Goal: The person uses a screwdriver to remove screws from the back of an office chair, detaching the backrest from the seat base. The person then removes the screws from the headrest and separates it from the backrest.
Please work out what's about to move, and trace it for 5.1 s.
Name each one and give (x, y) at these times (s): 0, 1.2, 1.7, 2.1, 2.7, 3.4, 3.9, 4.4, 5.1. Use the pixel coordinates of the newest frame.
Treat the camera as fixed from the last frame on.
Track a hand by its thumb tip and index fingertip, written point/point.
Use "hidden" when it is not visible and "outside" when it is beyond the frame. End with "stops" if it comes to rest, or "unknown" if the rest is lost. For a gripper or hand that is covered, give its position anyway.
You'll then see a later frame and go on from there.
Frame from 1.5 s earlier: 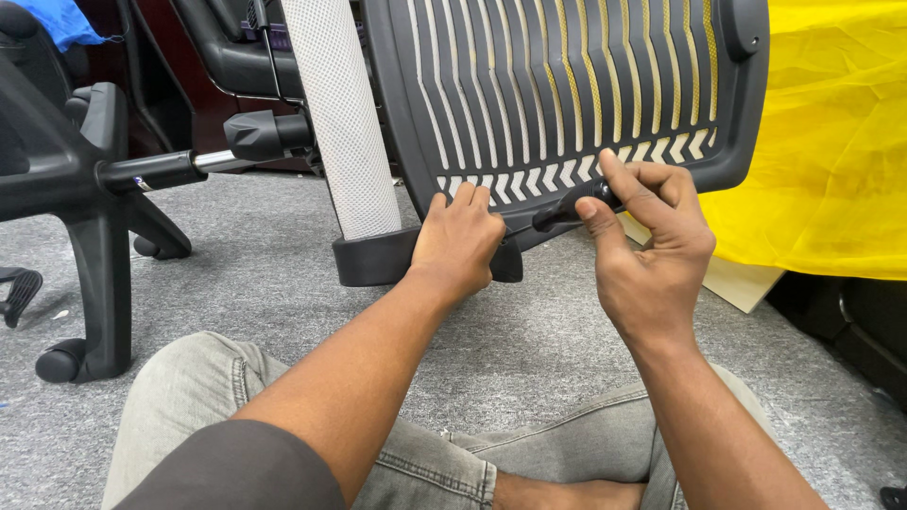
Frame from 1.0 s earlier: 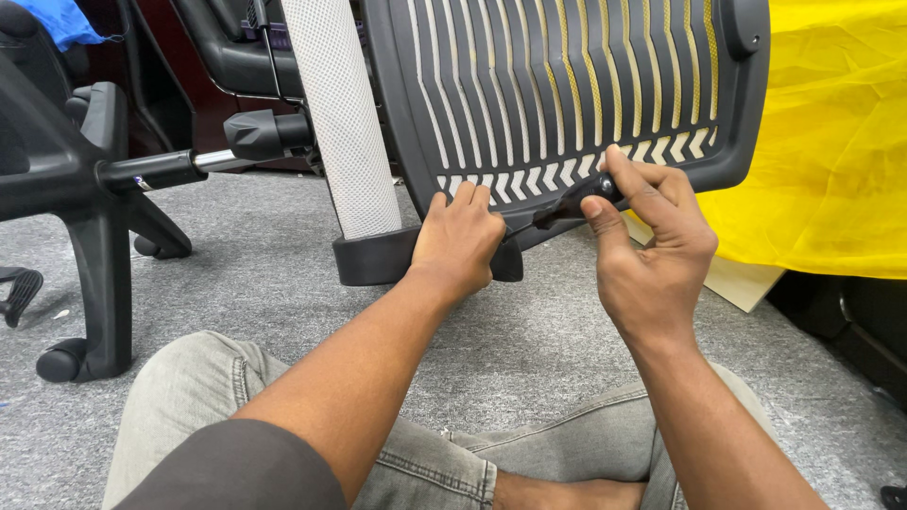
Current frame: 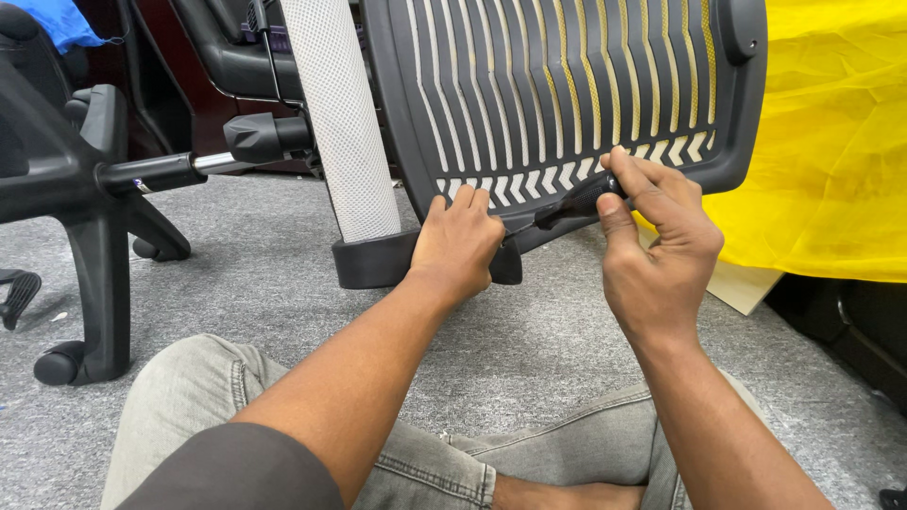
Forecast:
right hand: (603, 202)/(613, 159) (591, 200)/(606, 152) (596, 201)/(610, 154) (594, 203)/(608, 157) (600, 201)/(613, 150) (576, 199)/(598, 151) (582, 194)/(597, 152) (591, 197)/(597, 160) (579, 195)/(597, 158)

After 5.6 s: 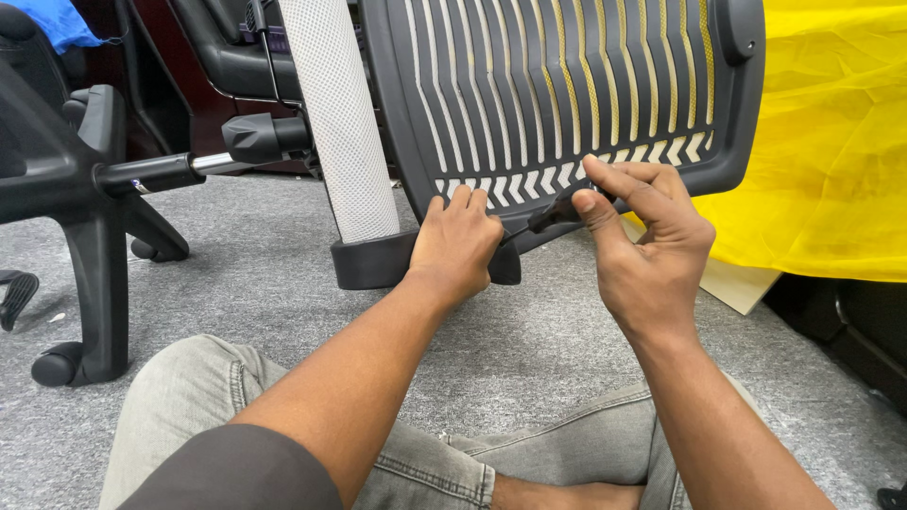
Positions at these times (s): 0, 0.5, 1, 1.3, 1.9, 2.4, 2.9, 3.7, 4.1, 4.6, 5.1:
right hand: (574, 194)/(587, 158) (586, 191)/(593, 148) (603, 199)/(606, 154) (593, 201)/(610, 144) (596, 203)/(606, 149) (586, 196)/(609, 143) (583, 194)/(604, 150) (582, 195)/(609, 144) (591, 192)/(609, 141) (580, 194)/(606, 148) (576, 198)/(598, 156)

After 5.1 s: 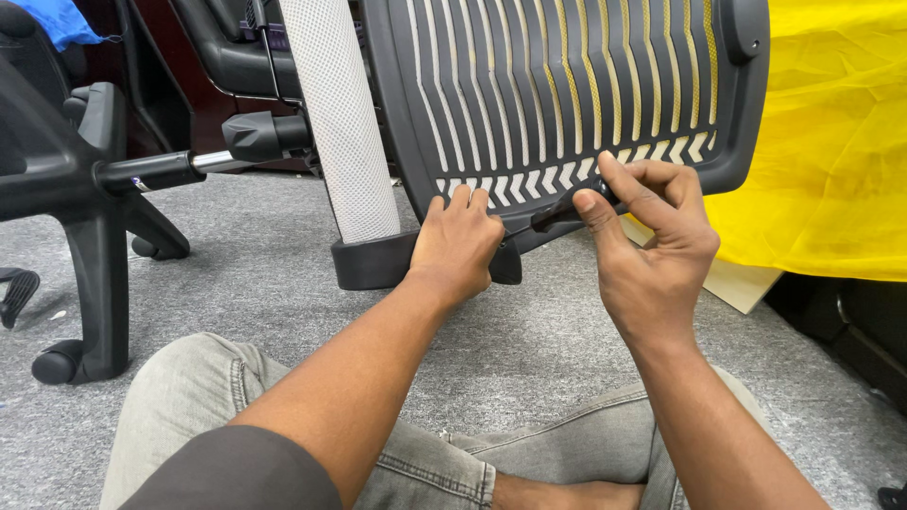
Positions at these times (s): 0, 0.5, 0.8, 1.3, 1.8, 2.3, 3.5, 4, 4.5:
right hand: (579, 196)/(601, 154) (589, 198)/(601, 157) (578, 196)/(594, 155) (577, 196)/(601, 150) (598, 186)/(605, 146) (595, 193)/(607, 145) (570, 196)/(593, 142) (587, 170)/(594, 142) (568, 198)/(603, 249)

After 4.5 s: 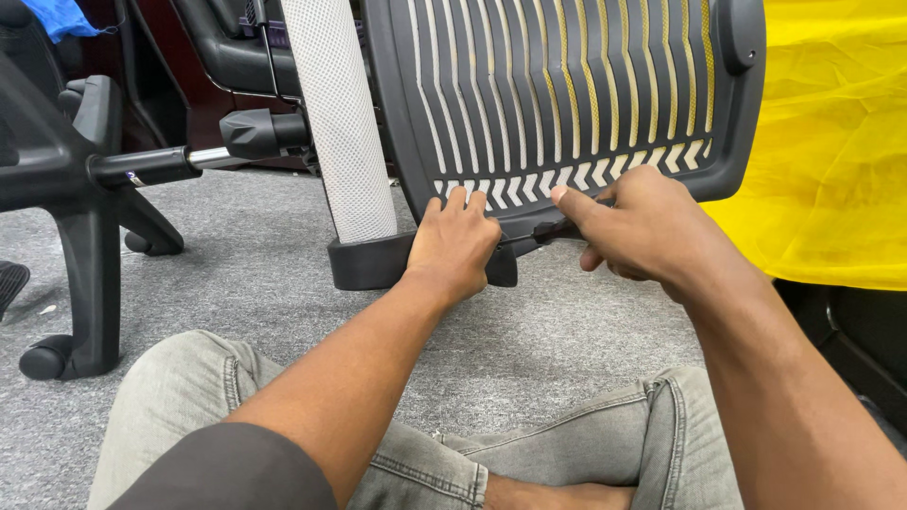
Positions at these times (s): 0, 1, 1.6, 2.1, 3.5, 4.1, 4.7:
black-handled screwdriver: (558, 228) (565, 222) (557, 231) (567, 237) (550, 349) (541, 364) (541, 364)
office chair with slatted backrest and white mesh seat: (414, 120) (414, 122) (414, 122) (415, 122) (416, 128) (415, 124) (406, 138)
left hand: (466, 260)/(472, 251) (467, 259)/(471, 252) (466, 262)/(469, 254) (469, 259)/(474, 251) (468, 267)/(472, 255) (468, 279)/(474, 252) (459, 316)/(465, 289)
right hand: (565, 204)/(598, 255) (545, 239)/(574, 212) (552, 220)/(582, 195) (572, 253)/(552, 237) (594, 327)/(588, 335) (552, 313)/(570, 322) (606, 240)/(600, 244)

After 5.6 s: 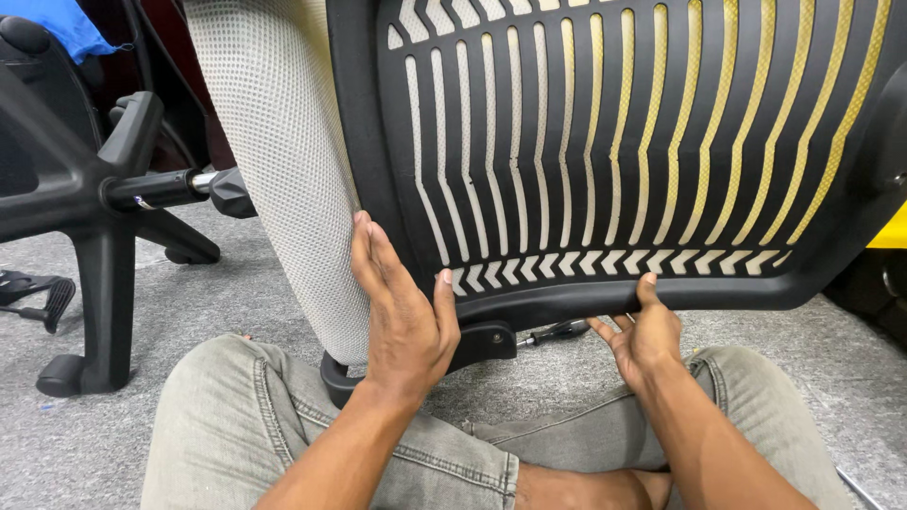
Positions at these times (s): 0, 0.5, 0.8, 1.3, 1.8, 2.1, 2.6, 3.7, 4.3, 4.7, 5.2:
black-handled screwdriver: (546, 334) (546, 334) (546, 334) (546, 334) (546, 334) (546, 334) (546, 334) (551, 346) (544, 362) (540, 358) (573, 338)
left hand: (444, 274)/(370, 224) (440, 308)/(375, 258) (441, 297)/(398, 298) (449, 298)/(395, 293) (450, 301)/(395, 286) (444, 304)/(387, 290) (445, 303)/(392, 295) (440, 311)/(394, 288) (439, 314)/(390, 291) (439, 312)/(387, 285) (442, 325)/(403, 319)
right hand: (649, 277)/(623, 283) (647, 273)/(633, 276) (643, 273)/(626, 279) (642, 269)/(627, 280) (635, 268)/(625, 276) (631, 282)/(626, 282) (622, 286)/(623, 285) (586, 373)/(568, 335) (588, 377)/(579, 355) (577, 366)/(570, 344) (583, 325)/(606, 310)

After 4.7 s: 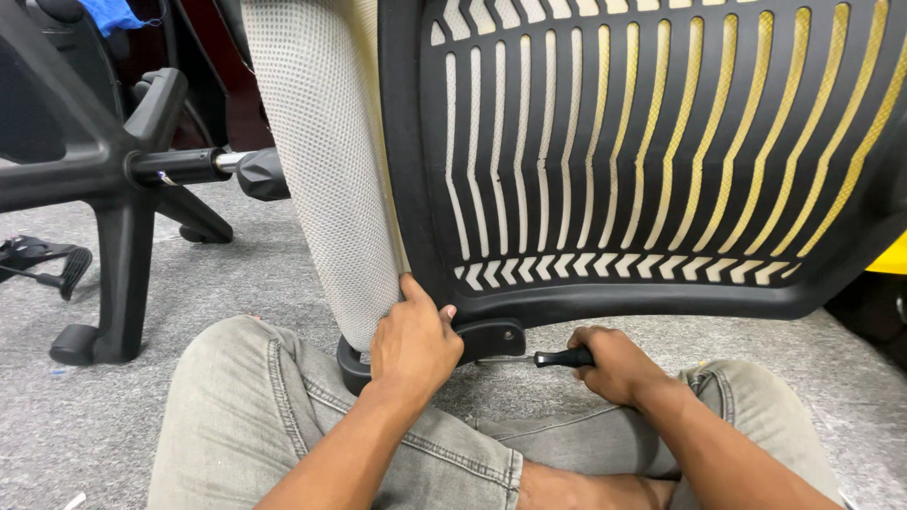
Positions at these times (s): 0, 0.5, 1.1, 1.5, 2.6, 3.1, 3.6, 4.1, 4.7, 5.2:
black-handled screwdriver: (547, 358) (584, 334) (554, 326) (554, 314) (563, 140) (552, 131) (550, 138) (553, 136) (543, 130) (539, 133)
office chair with slatted backrest and white mesh seat: (434, 154) (436, 171) (436, 164) (438, 152) (453, 94) stops
left hand: (449, 308)/(400, 280) (451, 323)/(413, 314) (418, 360)/(421, 342) (422, 360)/(431, 342) (458, 245)/(454, 202) stops
right hand: (580, 372)/(574, 350) (590, 330)/(613, 317) (567, 324)/(594, 308) (560, 314)/(594, 292) (552, 145)/(596, 105) (532, 137)/(579, 73) (545, 137)/(586, 84) (554, 124)/(588, 31) (541, 121)/(573, 16) (560, 131)/(565, 49)

